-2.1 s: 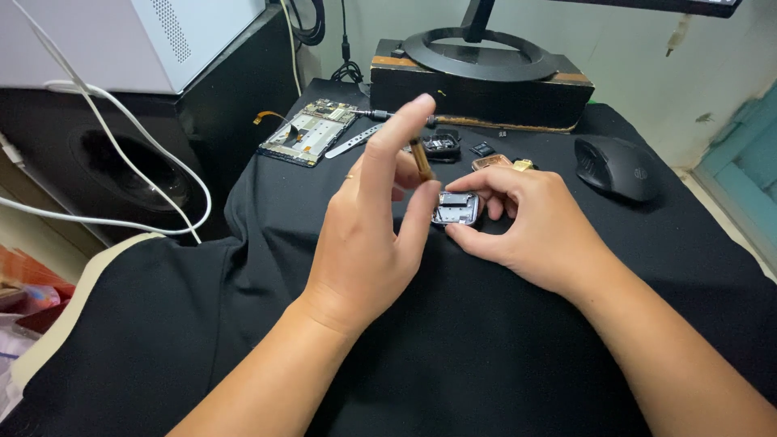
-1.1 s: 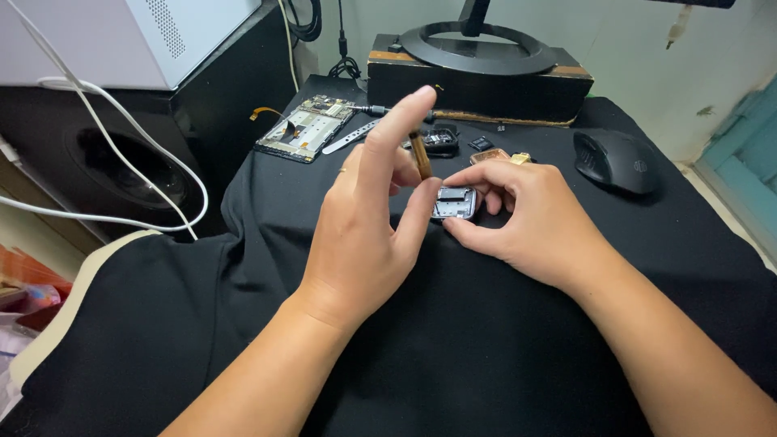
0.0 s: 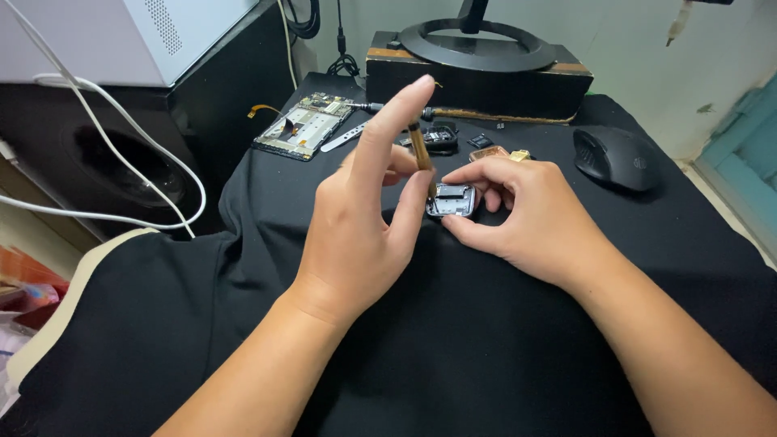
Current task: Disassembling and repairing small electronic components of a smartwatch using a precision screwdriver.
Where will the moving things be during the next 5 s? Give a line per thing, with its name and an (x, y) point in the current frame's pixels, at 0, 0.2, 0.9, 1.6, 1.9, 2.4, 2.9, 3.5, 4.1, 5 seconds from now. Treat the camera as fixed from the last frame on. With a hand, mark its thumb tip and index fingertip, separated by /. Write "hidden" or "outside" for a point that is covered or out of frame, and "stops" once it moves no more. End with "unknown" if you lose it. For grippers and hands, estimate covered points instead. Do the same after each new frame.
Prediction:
gold precision screwdriver: (421, 155) (422, 155) (314, 115) (316, 122) (385, 150) (396, 159) (411, 158) (419, 156) (416, 155) (413, 157)
left hand: (420, 175)/(415, 87) (421, 175)/(414, 83) (337, 121)/(314, 84) (343, 124)/(316, 115) (411, 162)/(361, 79) (415, 173)/(383, 99) (424, 173)/(413, 85) (433, 176)/(422, 84) (427, 177)/(419, 85) (424, 176)/(412, 85)
right hand: (450, 220)/(443, 188) (451, 222)/(443, 188) (446, 222)/(442, 187) (442, 229)/(440, 187) stops

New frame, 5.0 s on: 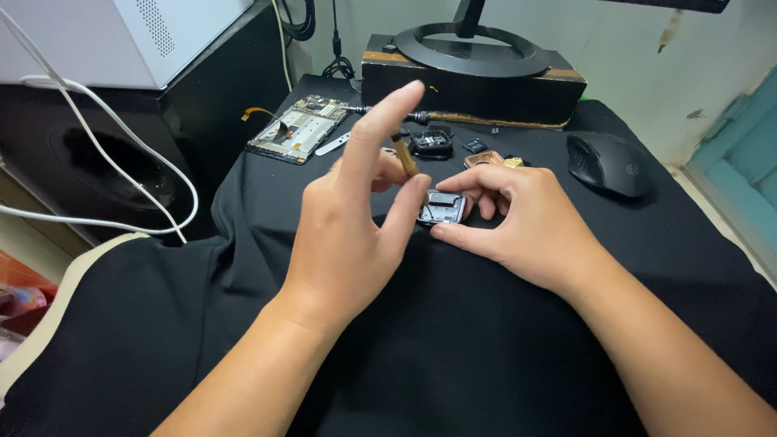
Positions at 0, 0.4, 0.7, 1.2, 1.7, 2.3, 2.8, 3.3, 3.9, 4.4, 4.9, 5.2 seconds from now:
gold precision screwdriver: (408, 164) (406, 162) (408, 163) (410, 164) (415, 164) (413, 164) (393, 157) (393, 158) (393, 163) (392, 162) (382, 159) (362, 140)
left hand: (419, 182)/(407, 92) (415, 184)/(403, 91) (418, 184)/(409, 91) (421, 188)/(413, 97) (423, 187)/(419, 94) (421, 188)/(421, 96) (414, 178)/(374, 83) (412, 181)/(377, 88) (415, 181)/(380, 94) (411, 177)/(373, 93) (403, 170)/(359, 92) (386, 150)/(310, 69)

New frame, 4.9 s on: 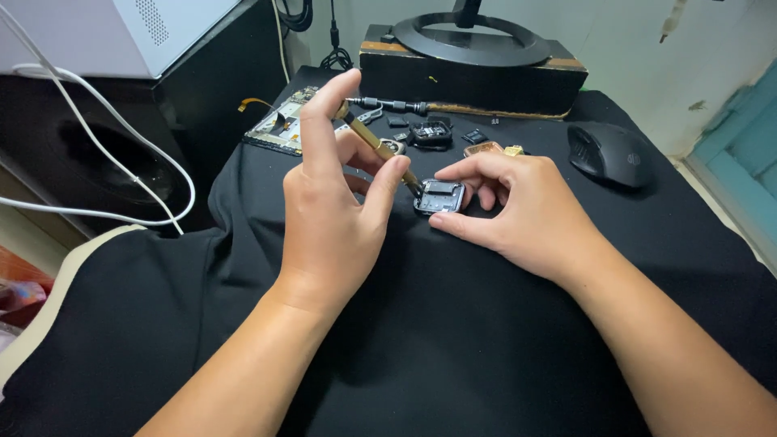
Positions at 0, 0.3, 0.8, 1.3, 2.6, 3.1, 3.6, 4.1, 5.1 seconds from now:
gold precision screwdriver: (380, 148) (360, 128) (313, 124) (302, 120) (410, 151) stops
left hand: (401, 159)/(356, 79) (384, 139)/(306, 55) (333, 134)/(318, 119) (317, 123)/(300, 106) (419, 171)/(409, 79) (414, 169)/(402, 71) (413, 171)/(400, 76) (416, 170)/(405, 72) (419, 169)/(400, 72)
right hand: (436, 225)/(434, 182) (437, 218)/(435, 183) (434, 230)/(428, 176) (432, 233)/(441, 195) (430, 232)/(443, 200) stops

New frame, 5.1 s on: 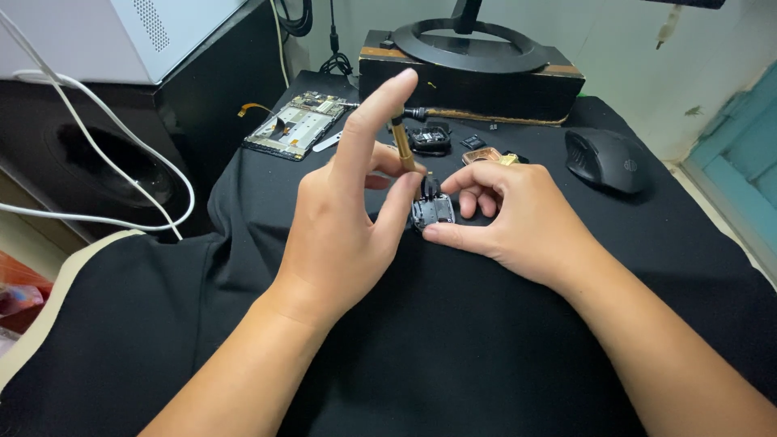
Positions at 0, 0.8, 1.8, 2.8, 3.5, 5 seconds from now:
gold precision screwdriver: (406, 153) (401, 153) (402, 152) (362, 145) (316, 138) (391, 158)
left hand: (417, 176)/(399, 80) (406, 175)/(392, 80) (405, 177)/(390, 74) (392, 160)/(335, 73) (322, 134)/(317, 131) (401, 163)/(372, 98)
right hand: (429, 235)/(443, 207) (428, 235)/(440, 203) (428, 235)/(443, 205) (427, 237)/(441, 201) (429, 234)/(442, 199) (430, 234)/(437, 193)

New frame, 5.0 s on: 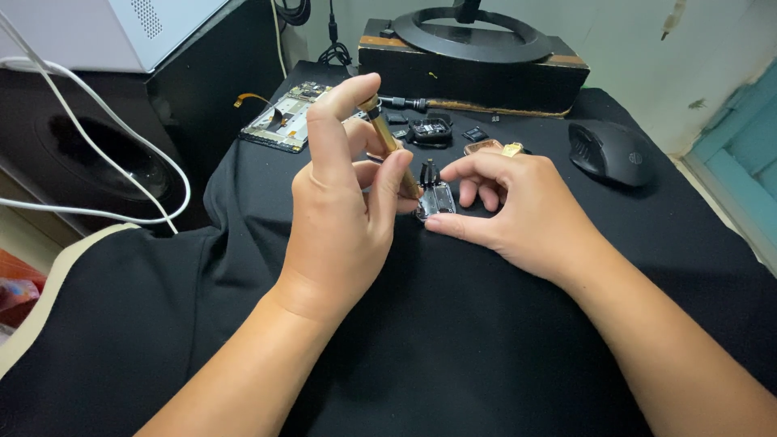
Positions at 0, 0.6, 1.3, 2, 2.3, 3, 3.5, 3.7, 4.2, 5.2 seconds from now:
gold precision screwdriver: (392, 149) (427, 152) stops
left hand: (403, 154)/(372, 86) (430, 172)/(438, 94) (428, 179)/(440, 89) (427, 177)/(432, 84) (425, 177)/(433, 87) (428, 176)/(427, 84) (423, 183)/(426, 74) (423, 180)/(416, 76) (425, 185)/(433, 85) (428, 189)/(426, 79)

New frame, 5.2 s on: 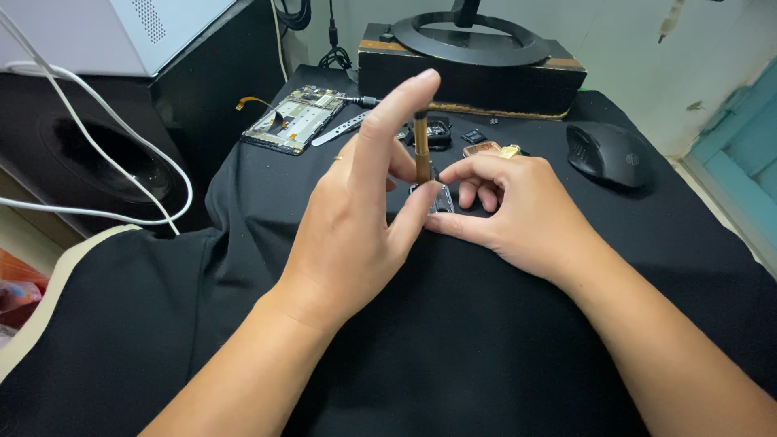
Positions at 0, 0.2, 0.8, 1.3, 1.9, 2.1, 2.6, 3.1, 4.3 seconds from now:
gold precision screwdriver: (422, 152) (422, 150) (422, 151) (405, 148) (396, 145) (397, 145) (338, 122) (327, 119) (352, 129)
left hand: (426, 190)/(424, 82) (422, 185)/(421, 80) (424, 189)/(422, 83) (423, 181)/(385, 74) (417, 175)/(373, 76) (418, 175)/(374, 76) (360, 145)/(350, 120) (351, 140)/(342, 117) (378, 146)/(348, 92)
right hand: (427, 222)/(439, 191) (429, 223)/(438, 191) (429, 223)/(438, 190) (428, 224)/(434, 191) (428, 225)/(436, 189) (429, 224)/(440, 191) (424, 237)/(445, 181) (433, 232)/(429, 174) (431, 237)/(431, 191)

